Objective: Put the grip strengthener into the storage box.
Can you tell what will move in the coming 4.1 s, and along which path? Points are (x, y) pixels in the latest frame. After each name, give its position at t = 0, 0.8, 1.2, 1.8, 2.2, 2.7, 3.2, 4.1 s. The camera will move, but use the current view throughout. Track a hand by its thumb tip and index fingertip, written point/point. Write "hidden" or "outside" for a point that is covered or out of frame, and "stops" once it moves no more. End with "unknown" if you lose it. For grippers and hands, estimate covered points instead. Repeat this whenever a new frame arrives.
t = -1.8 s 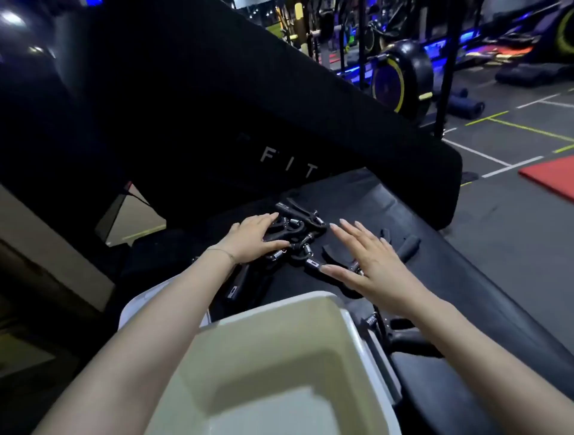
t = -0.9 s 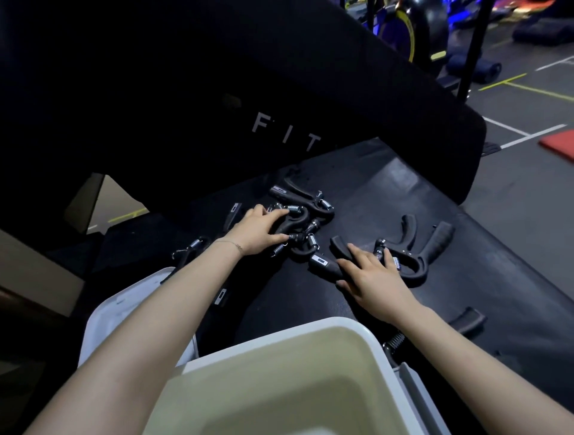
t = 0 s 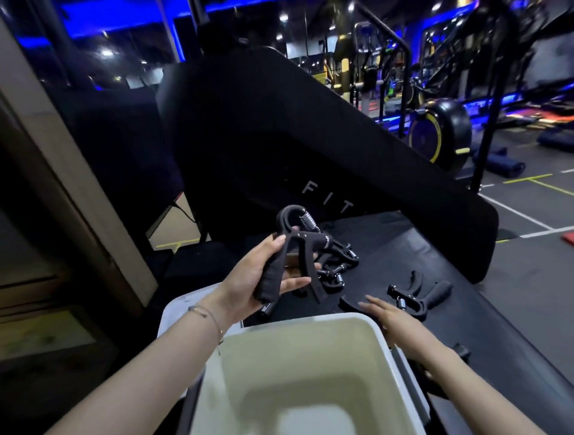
black grip strengthener: (291, 252) (291, 325) (243, 313) (241, 385) (264, 402) (268, 429) (265, 431) (263, 428)
black grip strengthener: (456, 357) (456, 357) (456, 357) (456, 357) (456, 357) (456, 357) (433, 376) (445, 317)
left hand: (285, 235)/(307, 236) (279, 292)/(304, 285) (238, 287)/(249, 267) (277, 351)/(276, 313) (295, 349)/(297, 324) (298, 400)/(290, 385) (295, 415)/(282, 403) (334, 374)/(335, 320)
right hand: (372, 320)/(356, 292) (321, 283)/(311, 263) (295, 264)/(287, 248) (271, 330)/(261, 321) (291, 337)/(284, 333) (409, 372)/(415, 334) (419, 386)/(416, 344) (428, 330)/(452, 294)

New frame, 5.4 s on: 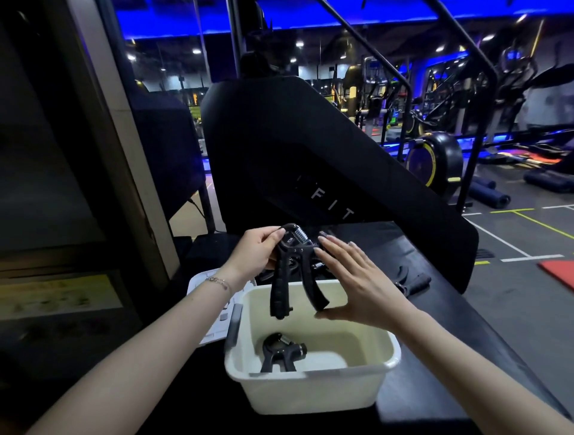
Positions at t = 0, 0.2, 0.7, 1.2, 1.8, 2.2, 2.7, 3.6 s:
black grip strengthener: (295, 267) (294, 293) (284, 276) (275, 308) (274, 343) (277, 345) (273, 341) (274, 354)
black grip strengthener: (284, 267) (284, 267) (284, 267) (284, 267) (284, 267) (281, 268) (278, 243) (289, 241)
left hand: (283, 229)/(294, 238) (285, 253)/(296, 265) (284, 248)/(292, 255) (272, 259)/(267, 234) (285, 284)/(283, 259) (290, 285)/(292, 269) (278, 254)/(282, 237) (271, 240)/(290, 228)
right hand: (312, 313)/(316, 246) (311, 341)/(315, 268) (298, 326)/(303, 256) (296, 368)/(292, 299) (295, 391)/(294, 336) (292, 390)/(291, 332) (291, 378)/(285, 320) (285, 289)/(314, 226)

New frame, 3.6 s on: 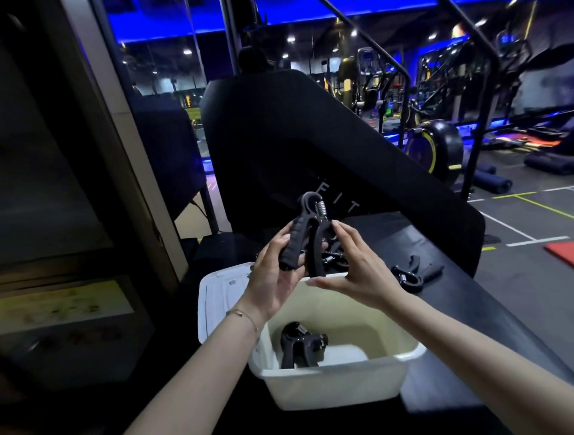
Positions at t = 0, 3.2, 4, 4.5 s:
black grip strengthener: (307, 233) (312, 353) (309, 348) (309, 348)
black grip strengthener: hidden (389, 287) (366, 220) (332, 236)
left hand: (290, 234)/(307, 221) (321, 337)/(316, 324) (312, 236)/(326, 241) (324, 248)/(349, 261)
right hand: (307, 282)/(331, 217) (384, 294)/(389, 276) (376, 233)/(382, 195) (358, 240)/(347, 195)

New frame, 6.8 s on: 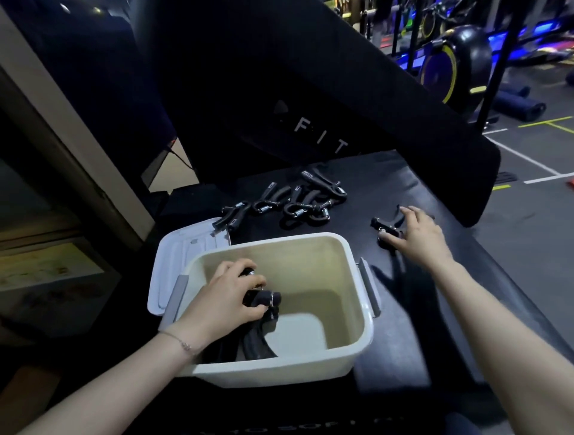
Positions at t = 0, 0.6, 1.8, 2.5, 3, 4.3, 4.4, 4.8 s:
black grip strengthener: (246, 309) (244, 322) (214, 340) (214, 340) (214, 340) hidden hidden hidden
black grip strengthener: (397, 229) (394, 225) (158, 241) (98, 207) (172, 251) (242, 315) (244, 315) (245, 310)
left hand: (268, 301)/(269, 278) (267, 307)/(264, 286) (296, 251)/(256, 184) (196, 189)/(219, 193) (206, 231)/(232, 234) (258, 305)/(236, 283) (256, 305)/(235, 282) (256, 298)/(236, 284)
right hand: (382, 233)/(402, 208) (375, 239)/(392, 215) (304, 153)/(283, 178) (229, 252)/(247, 150) (240, 299)/(246, 202) (244, 346)/(258, 297) stops

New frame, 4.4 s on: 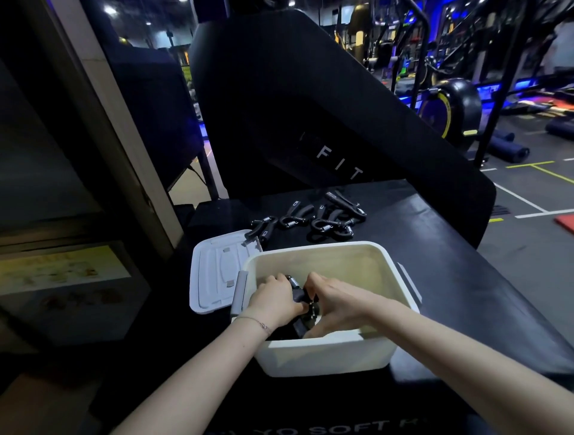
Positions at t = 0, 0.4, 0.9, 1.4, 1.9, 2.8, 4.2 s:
black grip strengthener: (297, 309) (293, 308) (286, 306) (289, 308) (282, 311) stops
black grip strengthener: (324, 222) (324, 222) (324, 222) (324, 222) (324, 222) (334, 211) (318, 222)
left hand: (305, 303)/(282, 283) (306, 296)/(282, 285) (305, 336)/(312, 328) (309, 337)/(323, 336) (334, 226)/(331, 201) (320, 210)/(324, 208) (306, 210)/(301, 242)
right hand: (305, 333)/(312, 293) (306, 333)/(310, 293) (350, 259)/(341, 247) (349, 267)/(343, 250) (347, 220)/(347, 205) (339, 222)/(347, 203) (326, 273)/(337, 198)

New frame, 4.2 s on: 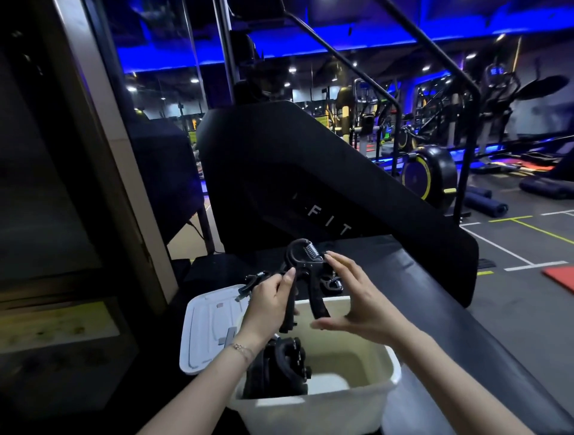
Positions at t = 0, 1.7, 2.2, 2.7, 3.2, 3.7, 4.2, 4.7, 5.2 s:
black grip strengthener: (303, 278) hidden hidden (326, 377) (328, 374) (328, 374) (328, 374) (328, 374) hidden
black grip strengthener: (254, 283) (254, 283) (257, 280) (270, 245) (301, 252) (312, 286) (324, 327) (326, 325) (332, 367)
left hand: (293, 268)/(290, 296) (268, 295)/(260, 276) (266, 290)/(261, 276) (273, 258)/(268, 238) (290, 250)/(305, 249) (300, 279)/(315, 288) (320, 314)/(325, 315) (316, 306)/(319, 311) (296, 311)/(297, 293)

